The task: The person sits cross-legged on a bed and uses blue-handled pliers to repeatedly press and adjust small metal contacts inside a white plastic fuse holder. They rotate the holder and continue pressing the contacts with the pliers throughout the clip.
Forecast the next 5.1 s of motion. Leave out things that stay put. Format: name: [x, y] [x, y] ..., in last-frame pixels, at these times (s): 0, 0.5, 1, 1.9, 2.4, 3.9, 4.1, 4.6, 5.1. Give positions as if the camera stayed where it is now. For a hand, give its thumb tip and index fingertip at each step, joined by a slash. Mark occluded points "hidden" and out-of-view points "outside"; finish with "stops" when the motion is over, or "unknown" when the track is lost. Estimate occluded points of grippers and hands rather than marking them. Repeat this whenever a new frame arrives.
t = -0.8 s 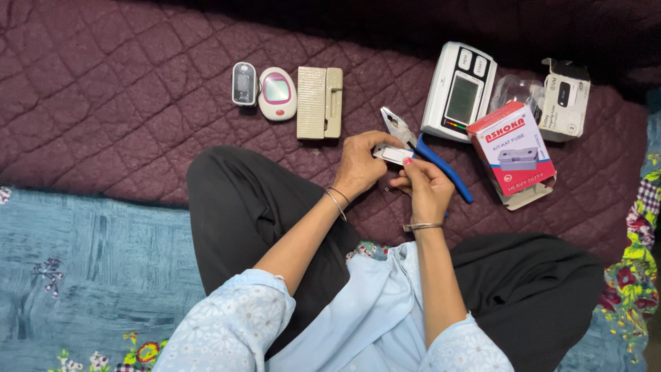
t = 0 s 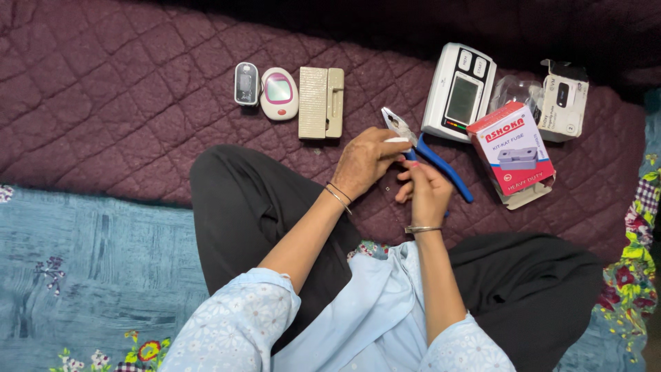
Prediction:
white fuse holder: [396, 143] [378, 138] [390, 144] stops
small metal fastener: [387, 188] [394, 169] [400, 151] [403, 148] hidden hidden hidden hidden hidden
left hand: [397, 157]/[407, 142] [390, 133]/[393, 132] [393, 141]/[399, 139] [398, 143]/[401, 140] [396, 140]/[401, 139] stops
right hand: [415, 164]/[404, 162] [387, 187]/[394, 186] [404, 158]/[408, 151] [406, 153]/[411, 146] [410, 154]/[413, 140] [404, 166]/[406, 144] [404, 163]/[405, 154] [410, 170]/[400, 164] [414, 171]/[406, 147]

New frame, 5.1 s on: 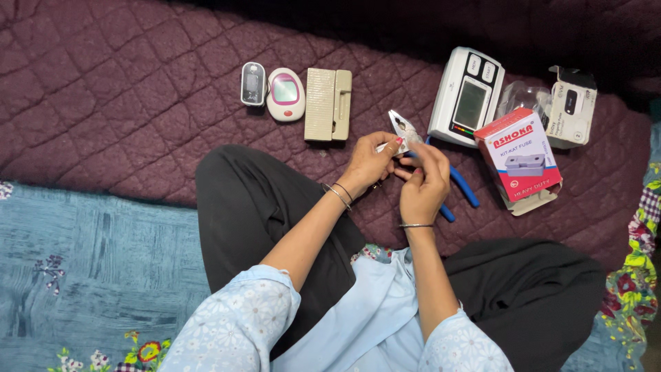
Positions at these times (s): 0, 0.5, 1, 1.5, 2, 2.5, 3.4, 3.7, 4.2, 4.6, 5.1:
right hand: [418, 174]/[411, 151] [417, 173]/[412, 150] [404, 158]/[409, 146] [409, 157]/[413, 146] [412, 155]/[416, 148] stops

